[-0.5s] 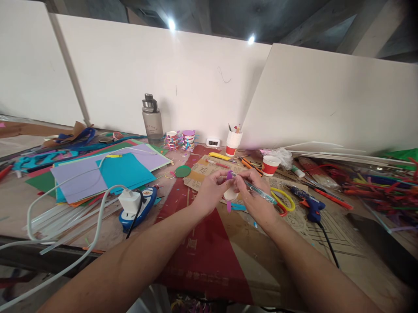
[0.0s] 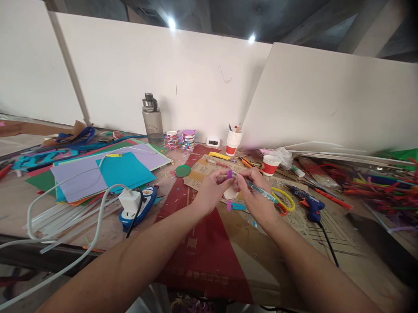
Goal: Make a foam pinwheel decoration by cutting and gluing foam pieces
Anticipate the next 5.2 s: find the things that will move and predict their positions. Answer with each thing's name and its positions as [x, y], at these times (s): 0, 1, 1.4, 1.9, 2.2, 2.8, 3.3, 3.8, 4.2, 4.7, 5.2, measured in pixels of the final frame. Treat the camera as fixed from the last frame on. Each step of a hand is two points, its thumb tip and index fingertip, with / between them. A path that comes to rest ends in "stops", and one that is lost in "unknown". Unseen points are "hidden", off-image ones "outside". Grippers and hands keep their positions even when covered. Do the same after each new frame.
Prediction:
cut paper cup with purple foam pieces: [231, 190] [227, 186] [217, 181] [220, 179] [219, 179] [221, 179] [219, 176] [217, 175] [216, 177] stops
blue and silver craft knife: [261, 191] [266, 189] [248, 183] [240, 189] stops
left hand: [240, 178]/[235, 176] [234, 174]/[228, 173] [220, 165]/[218, 170] [227, 177]/[220, 167] [226, 175]/[218, 168] [228, 179]/[222, 169] [220, 173]/[219, 168] [222, 174]/[219, 168] [222, 176]/[220, 171] [222, 175]/[218, 168] [223, 178]/[220, 172]
right hand: [238, 177]/[238, 180] [243, 174]/[241, 175] [240, 179]/[235, 176] [250, 185]/[241, 178] unknown

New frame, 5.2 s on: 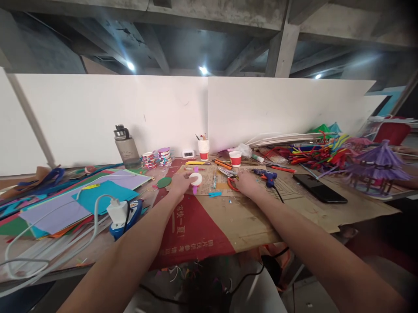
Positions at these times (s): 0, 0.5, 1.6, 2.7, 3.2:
cut paper cup with purple foam pieces: [195, 179] [198, 184] stops
left hand: [199, 178]/[196, 175] [200, 183]/[198, 181] [199, 184]/[194, 185] [189, 185]/[191, 183] [189, 184]/[191, 185]

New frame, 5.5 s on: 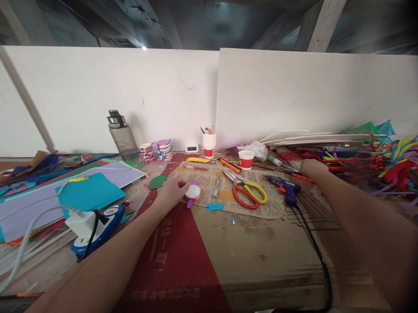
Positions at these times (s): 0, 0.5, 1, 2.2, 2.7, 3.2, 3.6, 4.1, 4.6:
blue hot glue gun: [287, 188] [287, 188] [287, 188] [257, 160] [226, 162] [223, 158] [220, 157] [224, 161] [225, 162]
long translucent glue stick: hidden hidden [285, 164] [259, 156] [219, 146] [347, 113] [361, 171] [381, 174] [381, 174]
left hand: [188, 185]/[188, 190] [188, 186]/[188, 190] [188, 180]/[190, 183] [248, 188]/[249, 191] [237, 183]/[238, 180] [227, 175]/[229, 178] [223, 173]/[229, 172] [228, 178]/[232, 178] [229, 179]/[233, 179]
right hand: [296, 167]/[301, 165] [307, 163]/[307, 163] [285, 178]/[292, 188] [256, 176]/[262, 170] [233, 181]/[233, 175] [281, 151]/[263, 158] [289, 150]/[274, 154] [282, 157]/[268, 158] [283, 157]/[270, 159]

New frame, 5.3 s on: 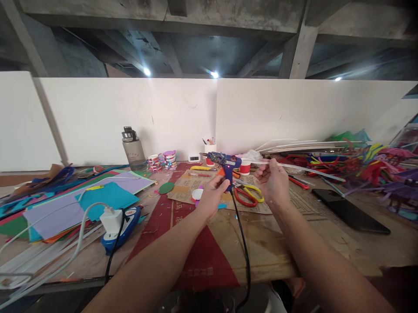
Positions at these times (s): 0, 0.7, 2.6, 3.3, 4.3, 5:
cut paper cup with purple foam pieces: [197, 196] [197, 196] [204, 190] [196, 173] stops
blue hot glue gun: [227, 164] [229, 173] [237, 169] [231, 172] stops
long translucent glue stick: [297, 168] [306, 203] stops
left hand: [231, 178]/[232, 179] [236, 183]/[238, 187] [206, 190]/[201, 188] [194, 175]/[192, 171] [186, 176]/[190, 171] [184, 177]/[189, 171]

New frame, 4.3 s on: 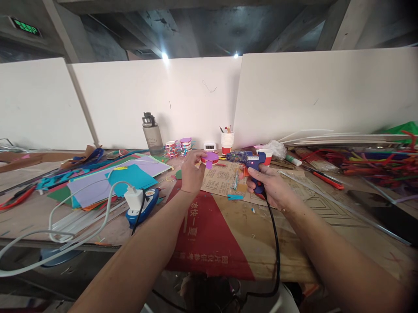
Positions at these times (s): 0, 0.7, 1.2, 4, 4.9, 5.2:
cut paper cup with purple foam pieces: [211, 159] [210, 159] [211, 159] [223, 172] [217, 165] [219, 166]
blue hot glue gun: [252, 162] [251, 161] [250, 162] [298, 188] stops
left hand: [201, 163]/[206, 157] [200, 163]/[205, 157] [201, 165]/[208, 158] [223, 174]/[221, 170] [217, 168]/[213, 164] [219, 169]/[215, 166]
right hand: [247, 169]/[250, 173] [244, 170]/[252, 176] [243, 171]/[250, 178] [318, 189]/[316, 194] [237, 198]/[235, 200] [237, 197]/[236, 202]

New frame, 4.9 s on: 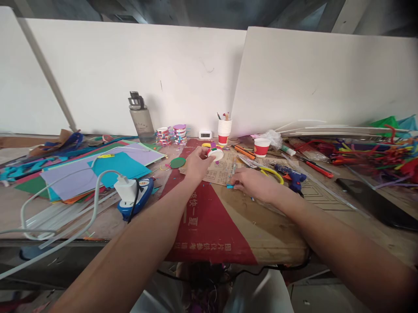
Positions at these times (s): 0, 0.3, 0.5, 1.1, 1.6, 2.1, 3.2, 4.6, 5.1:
cut paper cup with purple foam pieces: [216, 154] [218, 155] [222, 157] [230, 163] stops
small blue foam strip: [231, 186] [231, 186] [234, 176] [245, 158] [243, 160] [241, 161] [242, 161] [245, 162] [246, 160]
left hand: [214, 157]/[211, 153] [218, 158]/[213, 154] [221, 160]/[216, 156] [219, 164]/[225, 159] [218, 163]/[226, 158] [217, 163]/[226, 158] [228, 162]/[227, 158] [229, 163]/[228, 160] [232, 166]/[226, 160]
right hand: [235, 187]/[232, 189] [236, 186]/[234, 191] [240, 177]/[238, 181] [249, 162]/[244, 161] [247, 164]/[237, 163] [245, 166]/[235, 164] [244, 163]/[243, 164] [243, 164]/[237, 164] [239, 163]/[236, 160]

